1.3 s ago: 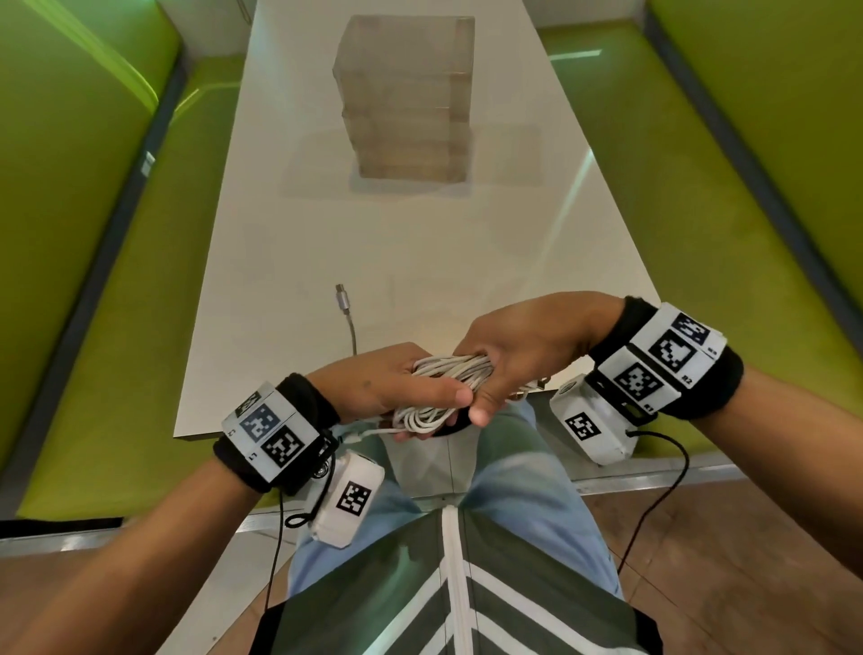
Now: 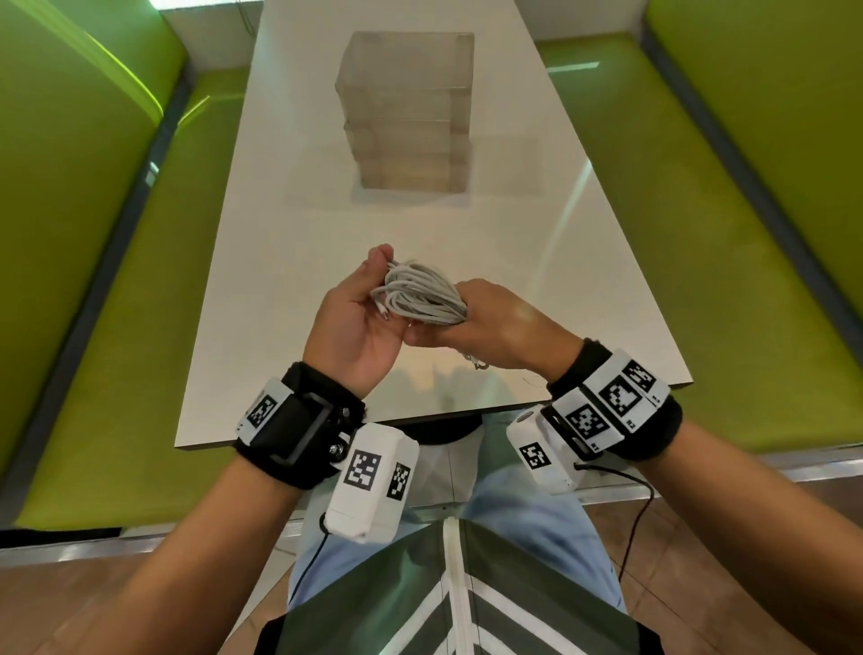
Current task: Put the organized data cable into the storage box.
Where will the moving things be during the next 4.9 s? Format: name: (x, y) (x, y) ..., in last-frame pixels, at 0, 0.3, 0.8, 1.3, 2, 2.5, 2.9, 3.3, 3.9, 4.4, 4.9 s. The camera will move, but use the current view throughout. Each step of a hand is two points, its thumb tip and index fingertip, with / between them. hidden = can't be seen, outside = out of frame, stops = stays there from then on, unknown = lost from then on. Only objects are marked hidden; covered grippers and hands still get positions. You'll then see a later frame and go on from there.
coiled white data cable bundle: (425, 297) (454, 294) (424, 312) (402, 320) (342, 280) (318, 269) (326, 272) (338, 280) (348, 276) (348, 280) (352, 298)
translucent plastic drawer box: (409, 113) (409, 113) (409, 113) (409, 113) (409, 113) (415, 126) (424, 191) (416, 211) stops
clear drawer with yellow handle: hidden hidden hidden hidden hidden hidden (414, 272) (420, 290) (427, 299) (426, 340) (429, 354)
left hand: (381, 250)/(397, 254) (382, 263)/(413, 256) (411, 243)/(434, 260) (416, 259)/(407, 267) (361, 224)/(339, 230) (340, 218)/(325, 215) (364, 230)/(349, 196) (388, 236)/(381, 217) (391, 231)/(382, 223) (394, 233)/(382, 225) (386, 233)/(379, 237)
right hand: (398, 335)/(426, 333) (422, 319)/(428, 329) (401, 329)/(409, 355) (391, 361)/(396, 370) (417, 154)/(418, 121) (457, 117)/(438, 106) (436, 216)/(436, 167) (449, 250)/(433, 185) (438, 335)/(425, 304) (446, 389)/(430, 377) (369, 355)/(370, 242)

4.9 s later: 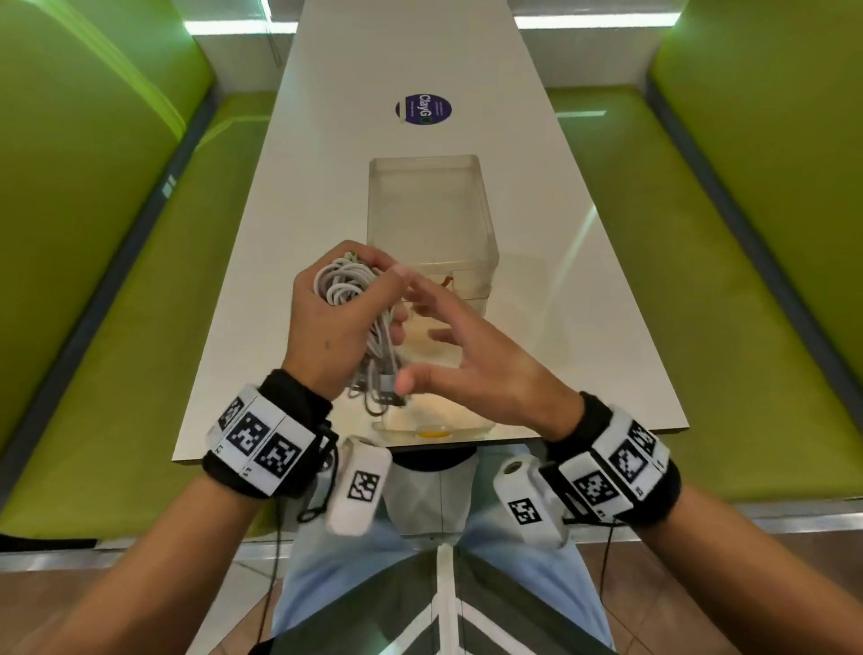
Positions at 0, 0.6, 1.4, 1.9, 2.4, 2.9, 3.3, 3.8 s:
coiled white data cable bundle: (367, 328) (434, 337) (431, 372) (429, 362) (425, 362) (424, 354) (421, 342) (426, 331)
clear drawer with yellow handle: (433, 386) (433, 386) (433, 386) (433, 386) (433, 386) (429, 361) (427, 351) (428, 338)
left hand: (403, 269)/(396, 273) (376, 271)/(347, 192) (391, 270)/(408, 232) (394, 273)/(405, 234) stops
right hand: (380, 386)/(388, 276) (391, 316)/(397, 265) (398, 338)/(430, 326) (406, 383)/(427, 371) (409, 441)/(412, 356) (452, 384)/(422, 344) (448, 386)/(435, 377) (435, 384)/(415, 354)

